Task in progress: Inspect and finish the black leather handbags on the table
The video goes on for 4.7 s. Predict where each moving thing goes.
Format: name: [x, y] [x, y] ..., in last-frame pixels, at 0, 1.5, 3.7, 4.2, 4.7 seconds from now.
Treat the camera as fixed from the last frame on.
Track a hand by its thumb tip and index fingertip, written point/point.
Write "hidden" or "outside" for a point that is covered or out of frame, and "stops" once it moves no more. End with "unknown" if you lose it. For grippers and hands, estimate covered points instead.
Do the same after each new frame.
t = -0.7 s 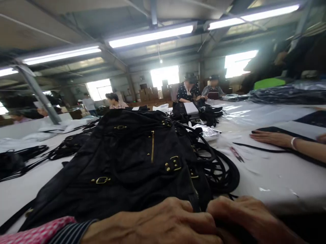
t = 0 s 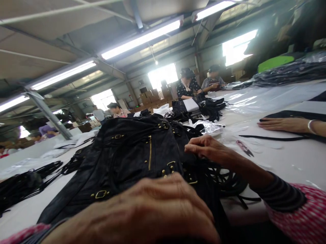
black leather handbag with gold hardware: hidden [147, 166] [143, 151] hidden hidden
right hand: [186, 149]/[187, 156] [166, 139]/[165, 142] [143, 139]/[142, 139] unknown

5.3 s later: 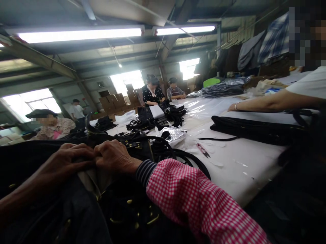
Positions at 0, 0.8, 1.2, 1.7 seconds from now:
black leather handbag with gold hardware: [92, 190] [101, 189] stops
right hand: [94, 161]/[96, 161] [194, 145]/[192, 145] [187, 146]/[187, 149] [197, 163]/[202, 166]

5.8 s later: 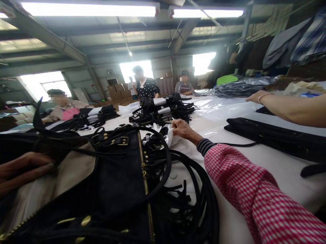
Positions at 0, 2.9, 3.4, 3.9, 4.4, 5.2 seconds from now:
white plastic bag: [172, 139] [173, 152] [183, 150] [183, 147] [181, 148] [170, 142]
right hand: [175, 134]/[174, 133] [178, 151]/[177, 152] [186, 159]/[181, 161] [181, 163]/[178, 165] [180, 166]/[176, 169] [169, 137]/[169, 134]

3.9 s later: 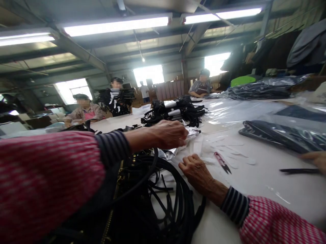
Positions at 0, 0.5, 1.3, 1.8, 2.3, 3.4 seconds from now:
white plastic bag: [188, 150] [187, 151] [176, 145] [174, 143] [174, 144] [180, 143]
left hand: [180, 140]/[176, 140] [175, 142]/[177, 143] [166, 126]/[164, 129] stops
right hand: [186, 167]/[183, 169] [185, 170]/[181, 172] [176, 140]/[176, 137] [175, 135]/[174, 132] [177, 134]/[178, 131] [188, 136]/[183, 133]

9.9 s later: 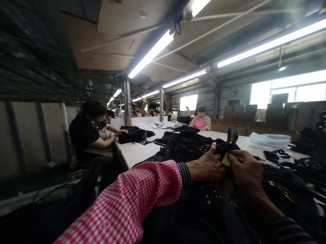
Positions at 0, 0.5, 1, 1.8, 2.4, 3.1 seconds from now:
black leather handbag with gold hardware: [216, 197] [217, 189] [221, 202] [217, 207] [215, 201] [211, 197]
left hand: [220, 172]/[217, 173] [223, 170]/[221, 173] [223, 169]/[219, 171] [219, 168]/[217, 171] [217, 174]/[216, 175] [213, 167]/[216, 173]
right hand: [230, 155]/[231, 155] [231, 154]/[234, 156] [230, 153]/[233, 153] [236, 155]/[235, 154] [231, 159]/[233, 159] [221, 163]/[219, 163]

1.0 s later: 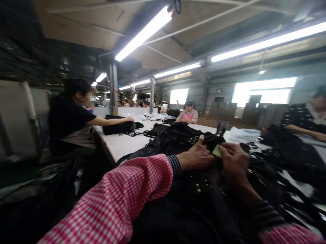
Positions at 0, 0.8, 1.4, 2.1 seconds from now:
black leather handbag with gold hardware: [206, 190] [203, 194] [202, 189] [198, 186]
left hand: [211, 160]/[207, 161] [207, 159]/[205, 162] [205, 165]/[205, 166] [203, 159]/[205, 164]
right hand: [219, 146]/[221, 146] [224, 147]/[223, 146] [219, 151]/[221, 151] [209, 155]/[207, 154]

